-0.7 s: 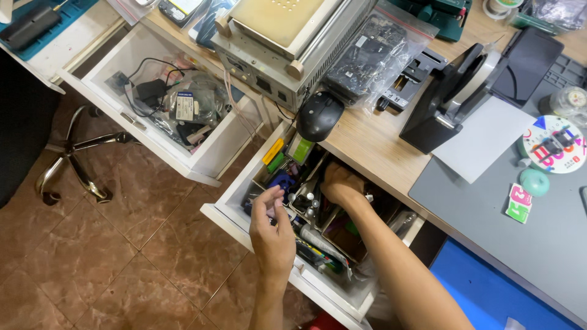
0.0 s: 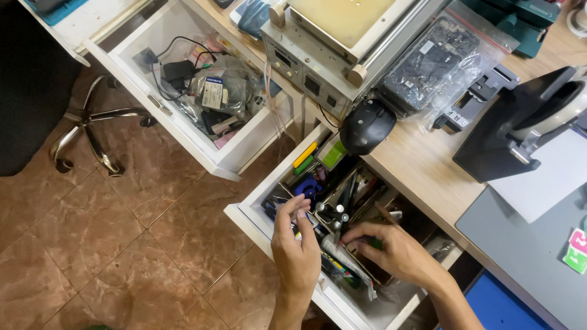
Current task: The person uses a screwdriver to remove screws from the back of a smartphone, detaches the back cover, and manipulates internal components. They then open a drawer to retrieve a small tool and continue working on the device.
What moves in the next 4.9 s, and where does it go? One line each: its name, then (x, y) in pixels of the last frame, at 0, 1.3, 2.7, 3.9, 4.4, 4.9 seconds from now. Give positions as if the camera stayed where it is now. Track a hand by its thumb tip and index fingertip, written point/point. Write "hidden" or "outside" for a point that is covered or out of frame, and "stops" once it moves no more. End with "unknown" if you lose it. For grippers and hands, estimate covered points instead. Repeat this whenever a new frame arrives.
white drawer with tool dividers: (335, 234) (335, 234) (340, 235) hidden (386, 208) (386, 208)
left hand: (298, 214)/(302, 197) (305, 212)/(302, 195) (322, 222)/(325, 215) unknown
right hand: (354, 246)/(340, 243) (376, 203)/(380, 185) (350, 317)/(360, 319) outside outside outside

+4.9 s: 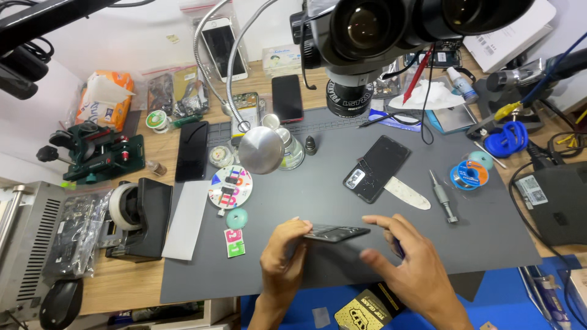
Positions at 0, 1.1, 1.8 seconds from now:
black smartphone without back cover: (336, 233) (324, 231) (322, 230)
small blue tool: (397, 248) (345, 241) (373, 243)
right hand: (364, 250)/(363, 221) (326, 227)/(324, 218) (365, 239)/(359, 244)

